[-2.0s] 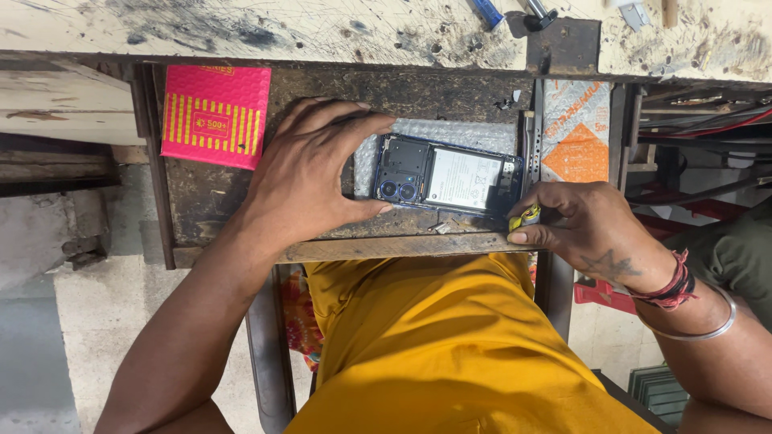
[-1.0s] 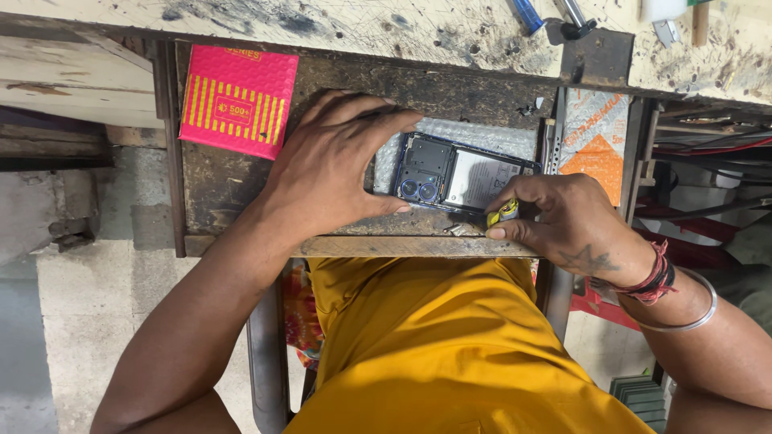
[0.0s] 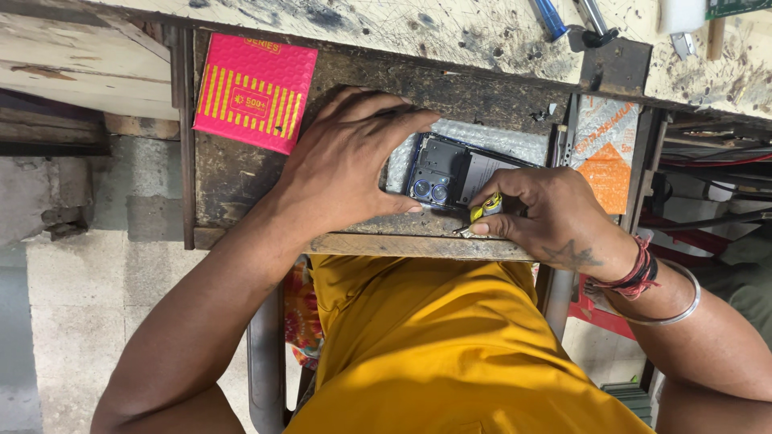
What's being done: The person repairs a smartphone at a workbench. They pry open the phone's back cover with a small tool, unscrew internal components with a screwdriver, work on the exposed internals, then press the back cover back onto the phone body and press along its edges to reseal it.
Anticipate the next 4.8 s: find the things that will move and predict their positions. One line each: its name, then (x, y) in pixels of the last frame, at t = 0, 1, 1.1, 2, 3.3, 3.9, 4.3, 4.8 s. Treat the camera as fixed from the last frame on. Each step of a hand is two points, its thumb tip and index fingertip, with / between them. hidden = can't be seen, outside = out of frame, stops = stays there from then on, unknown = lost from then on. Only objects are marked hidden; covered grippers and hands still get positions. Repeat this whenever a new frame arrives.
yellow glue tube: (486, 207) (470, 201) (471, 201) (454, 194) (462, 155) (563, 140) (695, 74) outside
left hand: (411, 212)/(429, 113) (420, 214)/(439, 112) (422, 215)/(441, 111) (418, 217)/(446, 106) (426, 221)/(446, 105) (422, 214)/(443, 106) (404, 212)/(422, 110) (387, 210)/(405, 111)
right hand: (473, 234)/(477, 205) (461, 229)/(465, 199) (461, 229)/(466, 199) (444, 221)/(451, 193) (449, 180)/(457, 157) (545, 159)/(557, 115) (692, 83)/(701, 34) outside

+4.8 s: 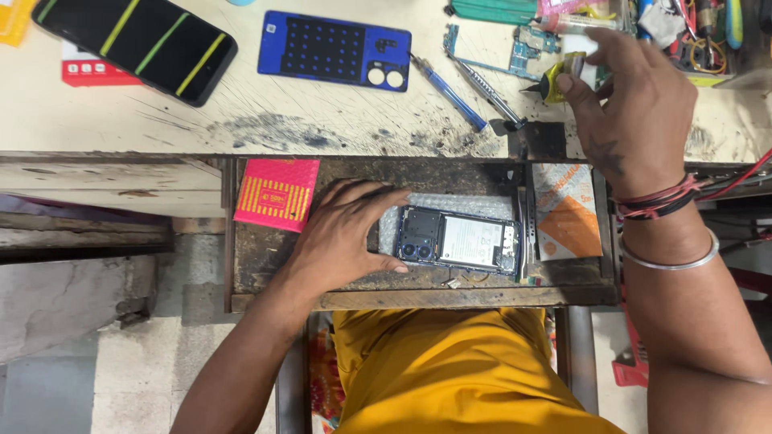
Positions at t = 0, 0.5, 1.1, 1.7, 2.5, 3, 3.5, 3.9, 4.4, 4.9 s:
blue phone back cover: (334, 52) (334, 53) (324, 10) (384, 183) (451, 333) (466, 361) (487, 370) (493, 361) (460, 359) (480, 300)
left hand: (399, 275)/(404, 190) (397, 277)/(404, 191) (406, 273)/(413, 187) (389, 229)/(387, 200) (445, 305)/(449, 258) (453, 311)/(470, 268) (453, 318)/(469, 281) outside/(500, 338) outside/(455, 309) (405, 351)/(425, 258)
right hand: (562, 84)/(587, 40) (397, 95)/(388, 39) (401, 46)/(381, 11) (429, 220)/(422, 200) (459, 359)/(444, 334) (482, 419)/(448, 359) outside/(461, 369) (495, 415)/(484, 329) (482, 408)/(436, 348) (471, 367)/(452, 297)

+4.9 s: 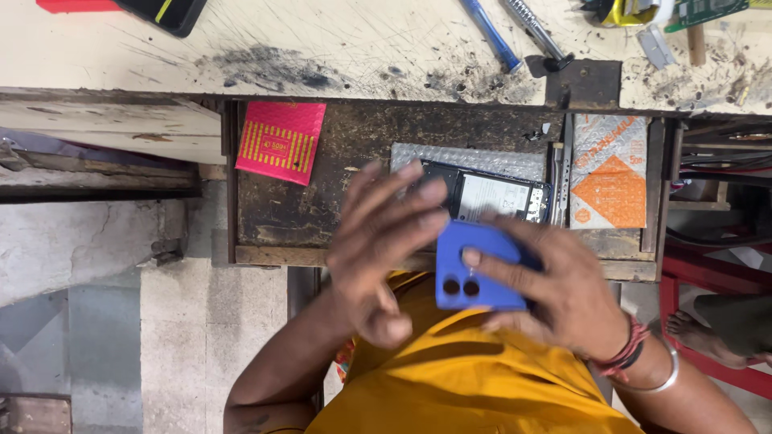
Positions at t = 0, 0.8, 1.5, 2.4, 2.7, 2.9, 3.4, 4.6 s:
dark blue smartphone body: (485, 199) (478, 203) (477, 203) (470, 198) (467, 193) (465, 189) (466, 191) (470, 257)
blue phone back cover: (495, 266) (475, 200) (474, 201) (468, 196) (465, 190) (463, 186) (463, 189) (469, 249)
left hand: (407, 314)/(437, 219) (435, 247)/(421, 158) (434, 235)/(429, 162) (428, 228)/(441, 163) (428, 221)/(437, 155) (432, 219)/(435, 147) (411, 204)/(434, 158) (424, 251)/(438, 243)
right hand: (480, 331)/(466, 260) (463, 251)/(441, 206) (458, 253)/(435, 203) (459, 235)/(434, 197) (454, 229)/(434, 187) (457, 233)/(444, 171) (467, 228)/(464, 173) (507, 262)/(496, 238)

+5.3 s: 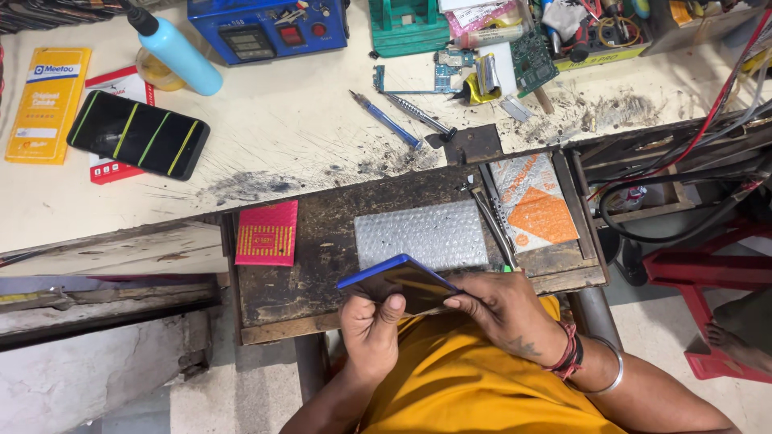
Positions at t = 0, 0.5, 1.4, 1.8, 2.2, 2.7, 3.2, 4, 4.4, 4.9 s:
dark blue smartphone body: (404, 287) (410, 274) (424, 273) (409, 271) (396, 269) (397, 269) (562, 39) outside outside outside
left hand: (398, 298)/(397, 296) (393, 285)/(401, 266) (429, 288)/(431, 282) (414, 287)/(412, 274) (402, 288)/(399, 271) (402, 287)/(397, 266) (364, 269)/(361, 243) (374, 282)/(377, 267) (379, 284)/(382, 271) (211, 207)/(215, 156)
right hand: (448, 303)/(445, 289) (455, 300)/(454, 300) (465, 299)/(463, 293) (450, 295)/(460, 282) (442, 290)/(448, 280) (440, 295)/(446, 285) (586, 104)/(568, 106) (620, 32)/(631, 3) (616, 106)/(637, 67) (528, 230)/(533, 216)

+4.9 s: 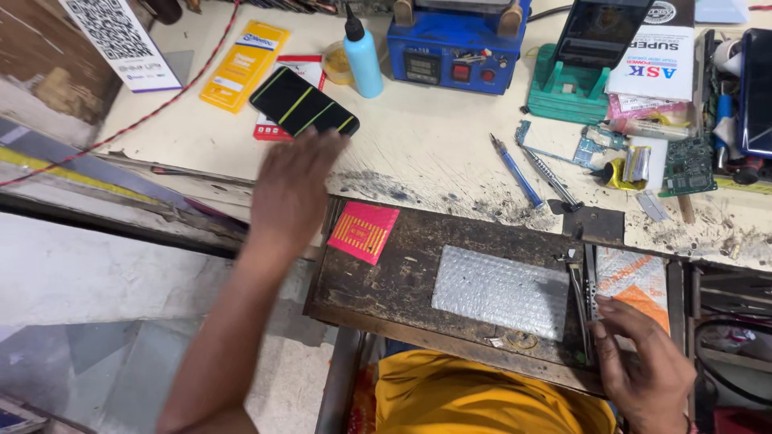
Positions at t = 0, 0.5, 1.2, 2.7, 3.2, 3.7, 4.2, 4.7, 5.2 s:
gray-green smartphone: (304, 108) (303, 111) (404, 221) (550, 279) (542, 290) (537, 269) (534, 268) (535, 276) (557, 257)
dark gray phone case: (304, 110) (305, 114) (404, 221) (550, 274) (542, 287) (537, 266) (538, 266) (535, 277) (527, 295)
left hand: (320, 183)/(342, 142) (295, 121)/(329, 96) (387, 238)/(408, 152) (530, 301)/(568, 316) (544, 313)/(567, 327) (533, 291)/(563, 312) (514, 274)/(562, 294) (516, 258)/(563, 286) (518, 251)/(562, 270)
right hand: (600, 322)/(611, 309) (576, 316)/(585, 295) (599, 311)/(606, 294) (591, 261)/(593, 240) (546, 282)/(563, 242) (525, 264)/(540, 219) (539, 285)/(560, 217) (539, 283)/(590, 236) (543, 313)/(568, 276)

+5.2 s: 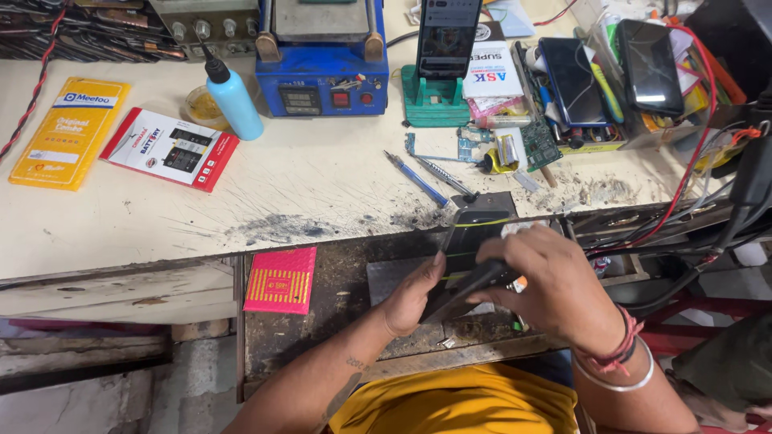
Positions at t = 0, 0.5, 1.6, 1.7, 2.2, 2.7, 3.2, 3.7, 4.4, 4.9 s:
gray-green smartphone: (473, 247) (436, 240) (483, 288) (483, 290) (478, 292) (482, 312) (484, 313) (467, 262) (413, 228) (405, 236)
dark gray phone case: (470, 289) (687, 248) (510, 96) stops
yellow rubber band: hidden (432, 185) (512, 260) (512, 262) (514, 216) hidden hidden hidden hidden hidden
green rubber band: hidden (433, 221) hidden hidden (490, 290) (497, 311) (532, 295) (568, 229) hidden hidden
green rubber band: hidden (442, 300) hidden hidden (431, 332) (425, 344) (426, 341) (436, 322) (424, 289) hidden
left hand: (436, 253)/(476, 258) (397, 225)/(462, 222) (486, 298)/(499, 304) (483, 297)/(499, 302) (460, 276)/(491, 316) (476, 289)/(497, 307) (478, 289)/(495, 284) (433, 242)/(488, 263) (373, 234)/(444, 216) (359, 231)/(436, 216)
right hand: (479, 301)/(488, 260) (659, 257)/(686, 246) (495, 231)/(533, 264) (493, 234)/(538, 264) (510, 211)/(515, 225) (512, 232)/(483, 286) (501, 253)/(531, 284) (573, 186)/(570, 213) (399, 317)/(419, 271) (411, 312)/(445, 303)

